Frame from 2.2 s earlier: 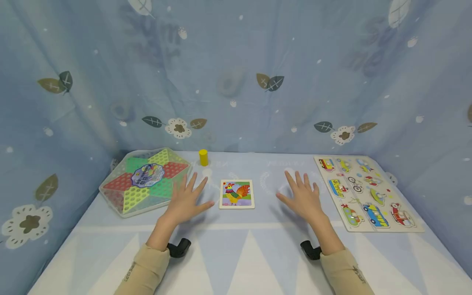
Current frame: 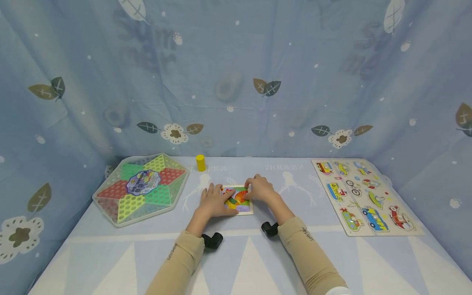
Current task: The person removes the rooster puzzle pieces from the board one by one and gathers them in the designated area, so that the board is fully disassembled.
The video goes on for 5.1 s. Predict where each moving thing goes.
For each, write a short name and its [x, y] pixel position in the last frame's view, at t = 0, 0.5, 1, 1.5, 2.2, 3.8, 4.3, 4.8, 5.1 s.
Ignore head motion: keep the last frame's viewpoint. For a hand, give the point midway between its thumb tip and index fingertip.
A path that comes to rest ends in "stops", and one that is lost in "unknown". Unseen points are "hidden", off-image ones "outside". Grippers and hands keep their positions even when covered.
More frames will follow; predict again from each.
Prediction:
green and orange tail-tip puzzle piece: [244, 192] [243, 191] [241, 189] [251, 186] [267, 185] [302, 185] [306, 186] stops
right hand: [242, 195] [243, 193] [241, 189] [249, 183] [266, 183] [302, 183] [308, 184] [308, 184] [300, 177]

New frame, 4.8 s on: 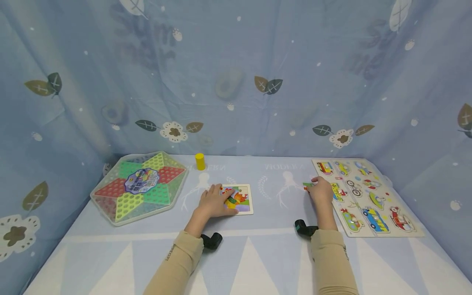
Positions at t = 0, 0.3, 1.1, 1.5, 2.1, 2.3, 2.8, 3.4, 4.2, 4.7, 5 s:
light blue puzzle piece with red and green marks: [237, 190] [237, 190] [237, 190] [237, 190] [237, 190] [237, 190] [236, 191] [236, 187] [257, 183] [272, 183] [280, 185]
right hand: [308, 184] [301, 176] [269, 177] [256, 180] [243, 183] [240, 186] [236, 193] [237, 184] [260, 181] [275, 181] [282, 182]

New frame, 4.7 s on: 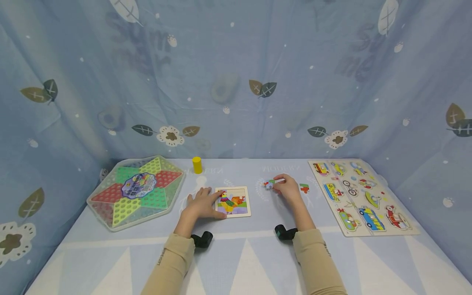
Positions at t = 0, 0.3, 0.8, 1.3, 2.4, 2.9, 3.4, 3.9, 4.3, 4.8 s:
light blue puzzle piece with red and green marks: [268, 184] [277, 186] [287, 188] [290, 189] hidden [292, 190] stops
right hand: [272, 183] [278, 183] [290, 187] [294, 188] [274, 181] [265, 182] [251, 184] [237, 187] [228, 192] [223, 198]

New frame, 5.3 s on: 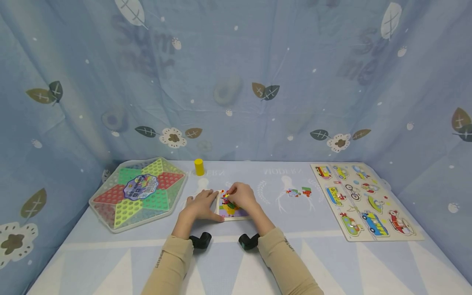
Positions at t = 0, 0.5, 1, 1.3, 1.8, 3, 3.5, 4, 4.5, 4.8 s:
rooster head puzzle piece: [225, 194] [231, 190] [240, 188] [246, 189] [259, 189] [280, 192] stops
right hand: [226, 197] [231, 189] [240, 188] [246, 188] [259, 187] [281, 189] [281, 188] [268, 185] [257, 189] [249, 194]

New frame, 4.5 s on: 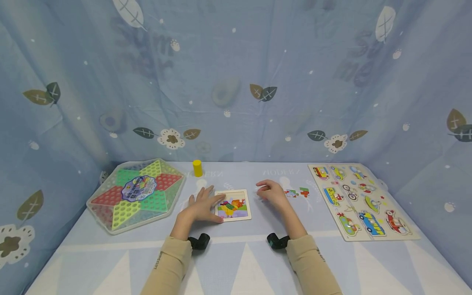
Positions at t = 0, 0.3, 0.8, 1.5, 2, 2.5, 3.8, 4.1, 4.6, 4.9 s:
orange tail-feather puzzle piece: [241, 204] [241, 204] [241, 203] [240, 202] [244, 198] [259, 195] [299, 198] [304, 201] stops
right hand: [255, 189] [248, 195] [242, 205] [242, 200] [246, 197] [261, 192] [303, 198] [308, 201] [311, 200] [312, 199]

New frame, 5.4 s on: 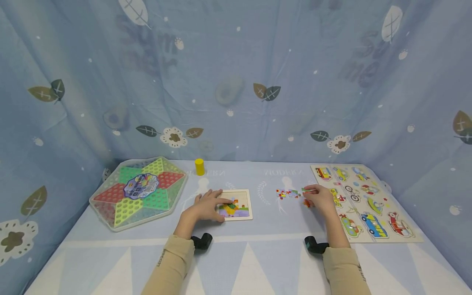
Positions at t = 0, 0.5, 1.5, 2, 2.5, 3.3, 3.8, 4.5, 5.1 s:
multicolored rooster body puzzle piece: [235, 205] [235, 205] [235, 205] [235, 205] [235, 205] [233, 202] [238, 201] [264, 197] [282, 200]
left hand: [226, 211] [226, 212] [219, 205] [219, 205] [220, 204] [222, 207] stops
right hand: [303, 192] [293, 190] [265, 189] [249, 193] [235, 199] [231, 203] [238, 194] [264, 192] [282, 193]

